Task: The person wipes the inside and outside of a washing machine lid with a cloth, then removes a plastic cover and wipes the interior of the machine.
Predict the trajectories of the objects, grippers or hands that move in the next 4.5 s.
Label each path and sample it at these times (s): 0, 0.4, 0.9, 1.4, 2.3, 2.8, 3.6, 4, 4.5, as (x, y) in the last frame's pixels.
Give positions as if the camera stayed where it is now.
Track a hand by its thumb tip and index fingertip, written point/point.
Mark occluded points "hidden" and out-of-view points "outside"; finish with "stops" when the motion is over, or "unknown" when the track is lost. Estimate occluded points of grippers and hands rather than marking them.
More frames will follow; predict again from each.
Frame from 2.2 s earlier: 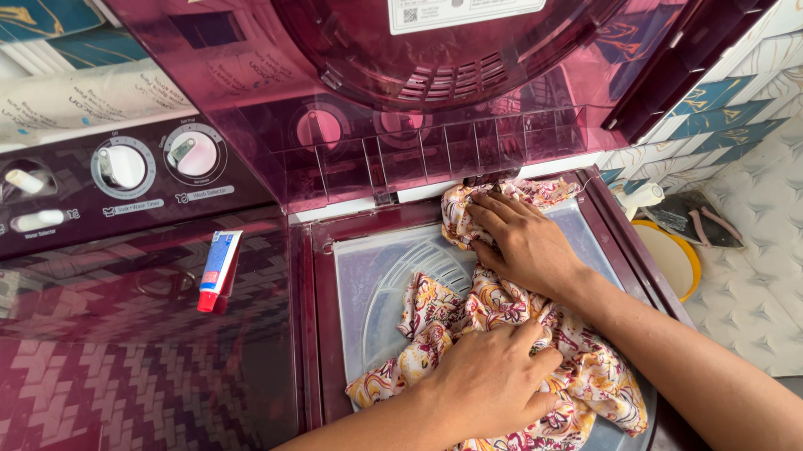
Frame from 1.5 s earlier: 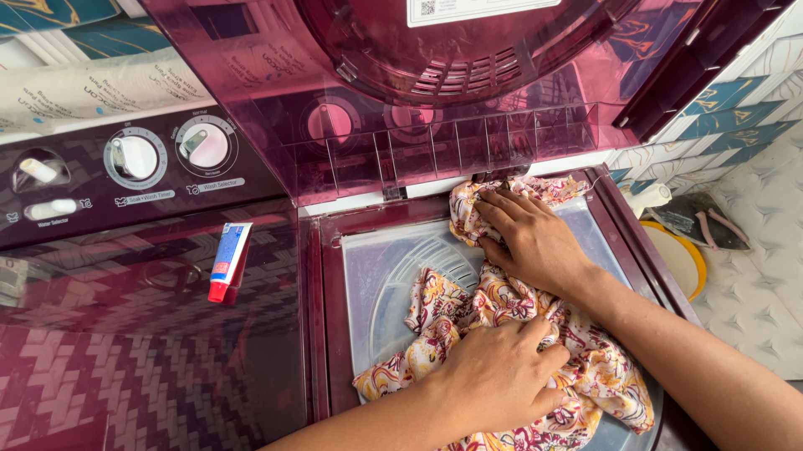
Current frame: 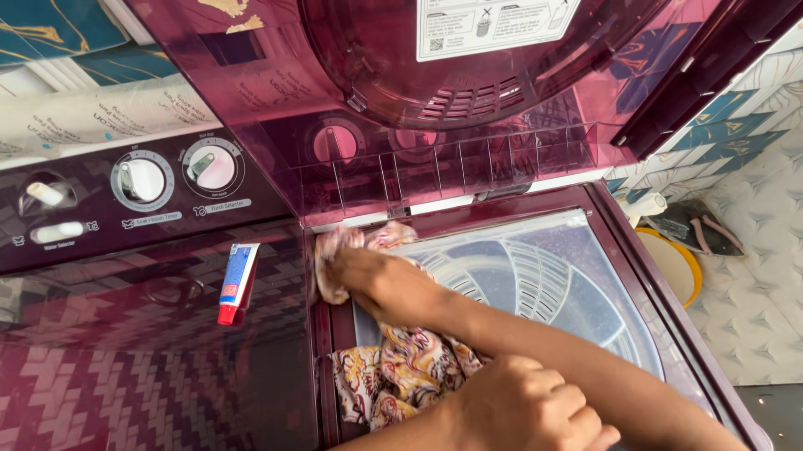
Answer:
floral patterned cloth: (399, 345) (392, 344) (391, 342) (401, 345) (403, 333) (531, 288) (601, 445) (723, 361) outside
left hand: (604, 433)/(550, 424) (602, 435)/(552, 429) (606, 444)/(548, 429) (602, 438)/(547, 429) (600, 450)/(543, 433) (522, 333)/(506, 318) (538, 313)/(531, 296) (534, 303)/(528, 291) outside
right hand: (354, 291)/(332, 276) (339, 263)/(317, 234) (368, 267)/(371, 247) (387, 262)/(370, 237) (424, 325)/(399, 288) (575, 270)/(582, 250) outside (762, 415)/(771, 368) outside

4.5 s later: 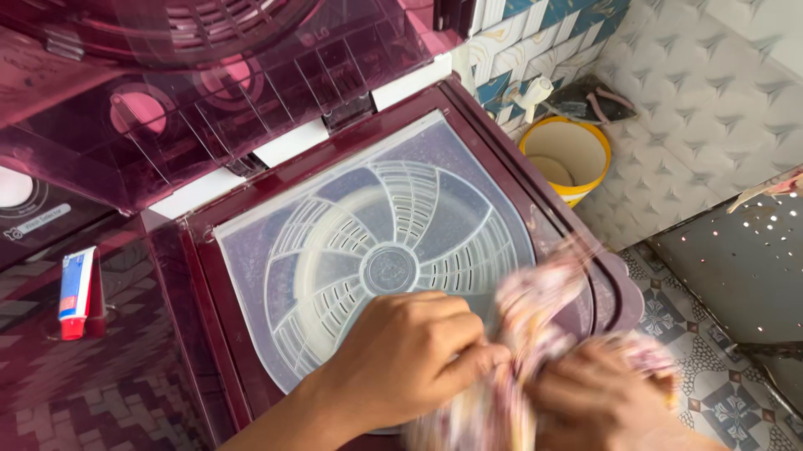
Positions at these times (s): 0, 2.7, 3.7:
floral patterned cloth: (533, 357) (650, 385) (603, 302)
translucent plastic spin tub cover: (389, 271) (369, 281) (387, 287)
left hand: (494, 355)/(451, 354) (453, 386)/(439, 408) (480, 420)/(466, 405)
right hand: (576, 430)/(556, 403) (785, 449)/(801, 427) (660, 281)/(621, 265)

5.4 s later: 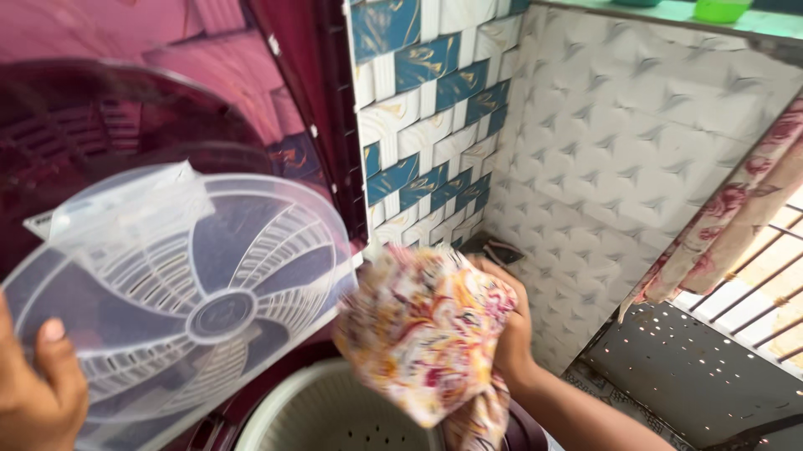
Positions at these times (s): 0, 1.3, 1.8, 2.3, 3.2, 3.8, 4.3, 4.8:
floral patterned cloth: (424, 332) (303, 257) (244, 270) (175, 328) (285, 314) (352, 284) (278, 411) (251, 433)
translucent plastic spin tub cover: (221, 316) (207, 307) (198, 321) (250, 288) (222, 326) (239, 315) stops
left hand: (49, 327)/(4, 296) (6, 346)/(46, 320) (8, 348)/(54, 318) (42, 354)/(77, 355) (32, 376)/(60, 350) (35, 368)/(41, 335) (31, 369)/(70, 358) (25, 372)/(63, 361)
right hand: (483, 292)/(466, 271) (313, 261)/(298, 249) (249, 273)/(242, 255) (159, 376)/(132, 372) (290, 344)/(278, 343) (358, 292)/(349, 287) (293, 420)/(272, 410) outside

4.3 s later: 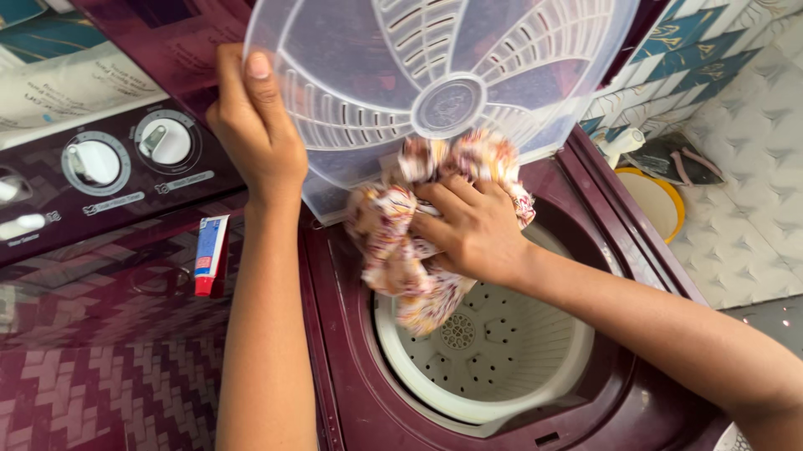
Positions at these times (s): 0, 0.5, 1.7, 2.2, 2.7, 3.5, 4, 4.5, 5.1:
floral patterned cloth: (427, 225) (386, 235) (375, 314) (487, 404) (666, 240) (649, 337) (572, 187) (532, 197) (589, 251)
translucent plastic spin tub cover: (448, 105) (448, 106) (455, 101) (446, 99) (451, 97) (447, 109) (451, 104) (438, 113) (430, 109)
left hand: (251, 58)/(272, 72) (247, 58)/(267, 72) (259, 60)/(269, 72) (246, 52)/(262, 39) (255, 50)/(267, 58) (248, 64)/(263, 81) (251, 58)/(266, 70) (239, 73)/(257, 83) (238, 83)/(245, 72)
right hand: (437, 241)/(423, 222) (380, 295)/(366, 279) (406, 339)/(362, 306) outside/(501, 450) (671, 298)/(625, 274) (607, 348)/(612, 277) (558, 179)/(568, 149) (502, 214)/(506, 186) (555, 283)/(580, 276)

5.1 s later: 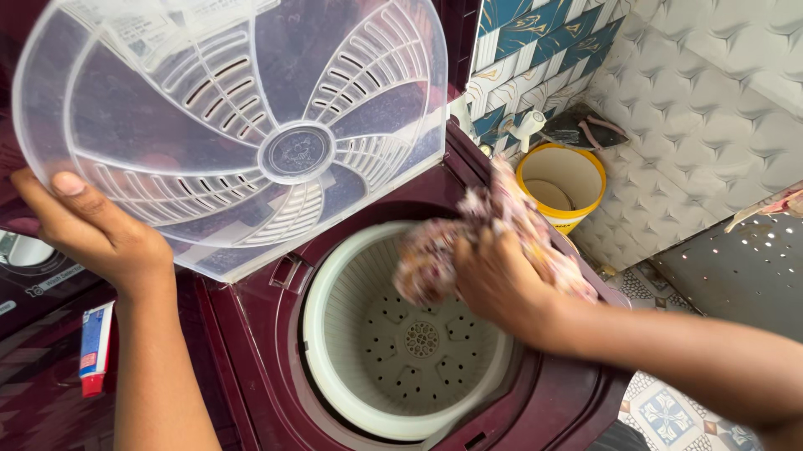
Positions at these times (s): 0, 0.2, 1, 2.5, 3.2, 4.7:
floral patterned cloth: (489, 244) (517, 303) (493, 286) (433, 244) (364, 371) (385, 238)
left hand: (63, 190)/(82, 169) (67, 196)/(73, 158) (58, 191)/(89, 177) (57, 195)/(83, 175) (47, 201)/(79, 185) (100, 208)/(38, 175)
right hand: (466, 281)/(487, 269) (502, 356)/(530, 342) (522, 259)/(496, 259) (437, 233)/(394, 208) (381, 395)/(334, 397) (403, 231)/(369, 199)

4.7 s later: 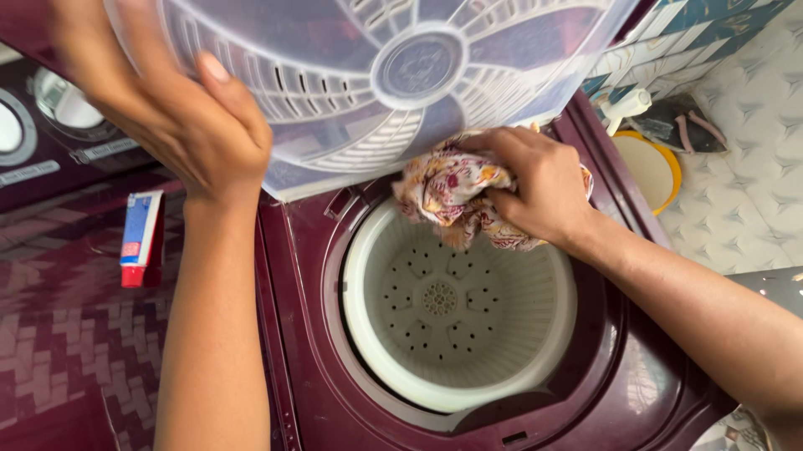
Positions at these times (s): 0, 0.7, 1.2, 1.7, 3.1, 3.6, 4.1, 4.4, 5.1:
floral patterned cloth: (470, 190) (519, 157) (518, 147) (515, 145) (513, 148) (508, 143) (499, 149) (442, 213) (472, 242)
translucent plastic spin tub cover: (419, 66) (412, 85) stops
left hand: (194, 64)/outside (409, 276)/(408, 250) (418, 409)/(431, 348) (427, 409)/(436, 366) (426, 301)/(414, 270) (424, 303)/(414, 271) (423, 297)/(413, 266) (419, 299)/(404, 270) (417, 280)/(407, 236)
right hand: (491, 189)/(469, 143) (569, 138)/(559, 82) (567, 134)/(559, 89) (573, 131)/(559, 89) (579, 131)/(569, 99) (577, 132)/(574, 96) (519, 178)/(523, 110) (449, 232)/(430, 215) (455, 238)/(461, 213)

